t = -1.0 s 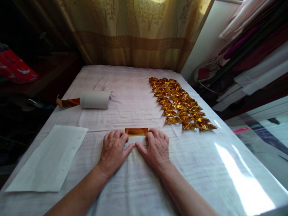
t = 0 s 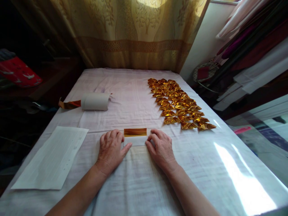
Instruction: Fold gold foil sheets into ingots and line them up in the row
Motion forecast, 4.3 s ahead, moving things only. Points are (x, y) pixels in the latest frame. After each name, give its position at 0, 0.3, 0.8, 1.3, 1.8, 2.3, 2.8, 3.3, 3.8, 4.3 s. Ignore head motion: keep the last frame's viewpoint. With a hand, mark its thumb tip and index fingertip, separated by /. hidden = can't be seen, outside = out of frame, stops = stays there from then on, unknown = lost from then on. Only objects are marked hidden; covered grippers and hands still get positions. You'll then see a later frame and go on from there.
gold foil sheet with white backing: (135, 137) (135, 137) (134, 136) (134, 135) (135, 140) (131, 141) (130, 142) (132, 142) (130, 139) (130, 139)
left hand: (128, 143)/(123, 142) (125, 144)/(124, 135) (124, 144)/(124, 139) (124, 144)/(124, 143) (124, 143)/(124, 140) (121, 137)/(116, 123) (121, 137)/(124, 136) (129, 148)/(129, 143) (129, 151)/(127, 148) (123, 141)/(125, 138)
right hand: (148, 141)/(148, 141) (149, 140)/(147, 138) (145, 143)/(146, 134) (146, 144)/(147, 128) (149, 143)/(142, 140) (146, 145)/(143, 131) (142, 147)/(137, 145) (137, 150)/(134, 150) (139, 146)/(136, 147) (138, 139)/(137, 140)

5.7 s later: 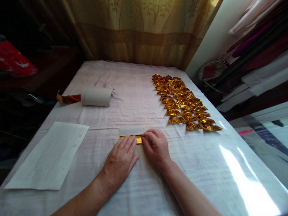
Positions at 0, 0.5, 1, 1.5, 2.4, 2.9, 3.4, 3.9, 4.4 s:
gold foil sheet with white backing: (132, 136) (132, 135) (132, 135) (131, 136) (131, 136) (131, 136) (126, 138) (131, 136) (134, 133)
left hand: (137, 153)/(138, 141) (137, 153)/(137, 141) (133, 156)/(134, 143) (130, 157)/(133, 144) (123, 160)/(126, 147) (116, 157)/(123, 147) (117, 157)/(123, 147) (120, 158)/(124, 148) (130, 147)/(132, 143)
right hand: (144, 137)/(141, 136) (140, 140)/(140, 140) (140, 141)/(140, 140) (135, 141)/(141, 139) (143, 140)/(140, 139) (143, 139)/(139, 139) (130, 155)/(125, 141) (140, 152)/(140, 136) (136, 144)/(131, 140)

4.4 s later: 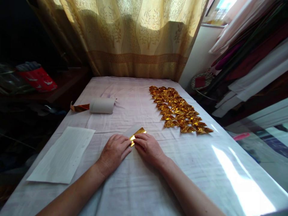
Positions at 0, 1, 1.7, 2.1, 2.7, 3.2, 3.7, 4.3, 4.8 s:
left hand: (131, 147)/(132, 144) (130, 140)/(128, 142) (129, 140)/(127, 141) (130, 140)/(127, 140) (128, 140)/(127, 140) (128, 140)/(127, 140) (129, 141)/(134, 139) (130, 141)/(130, 137) (129, 143)/(135, 138)
right hand: (136, 145)/(131, 142) (135, 138)/(135, 141) (136, 139)/(136, 141) (133, 139)/(135, 139) (138, 139)/(136, 140) (136, 139)/(136, 139) (150, 137)/(143, 132) (144, 137)/(140, 135) (138, 141)/(137, 141)

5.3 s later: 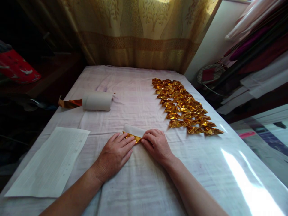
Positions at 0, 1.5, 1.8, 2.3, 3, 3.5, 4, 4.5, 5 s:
gold foil sheet with white backing: (135, 135) (133, 135) (133, 135) (133, 135) (133, 137) (133, 137) (132, 139) (133, 141) (135, 140)
left hand: (132, 149)/(138, 140) (132, 148)/(139, 142) (132, 149)/(139, 143) (133, 153)/(138, 145) (128, 146)/(131, 141) (128, 144)/(129, 138) (130, 147)/(129, 141) (132, 147)/(128, 145) (130, 144)/(128, 144)
right hand: (141, 139)/(142, 141) (141, 137)/(140, 138) (145, 135)/(140, 136) (142, 136)/(140, 137) (136, 145)/(135, 141) (135, 146)/(136, 139) (136, 145)/(136, 141) (139, 143)/(138, 142) (141, 140)/(141, 140)

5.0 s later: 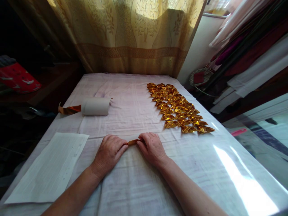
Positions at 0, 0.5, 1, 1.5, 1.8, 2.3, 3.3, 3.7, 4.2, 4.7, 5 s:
left hand: (127, 145)/(126, 146) (126, 142)/(125, 141) (126, 142)/(125, 140) (126, 143)/(129, 140) (127, 143)/(129, 140) (123, 145)/(126, 142) (129, 147)/(132, 141) (133, 143)/(136, 136) (136, 147)/(135, 147) (128, 149)/(133, 150) (124, 148)/(129, 150)
right hand: (138, 141)/(138, 141) (138, 139)/(139, 141) (138, 138)/(139, 140) (137, 140)/(135, 136) (129, 150)/(129, 136) unknown

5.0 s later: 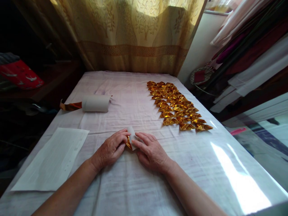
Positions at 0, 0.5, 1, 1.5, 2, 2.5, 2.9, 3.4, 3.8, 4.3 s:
left hand: (123, 143)/(128, 145) (127, 148)/(127, 149) (128, 148)/(127, 148) (130, 148)/(127, 148) (129, 148)/(127, 147) (129, 148)/(128, 147) (129, 149)/(128, 148) (126, 144)/(129, 144) (125, 145)/(130, 143) (131, 150)/(136, 143)
right hand: (140, 150)/(131, 142) (135, 149)/(132, 150) (134, 144)/(133, 145) (133, 144)/(133, 145) (132, 145)/(133, 144) (135, 141)/(134, 142) (143, 136)/(136, 131) (146, 138)/(137, 131) (140, 139)/(136, 139) (138, 139)/(137, 138)

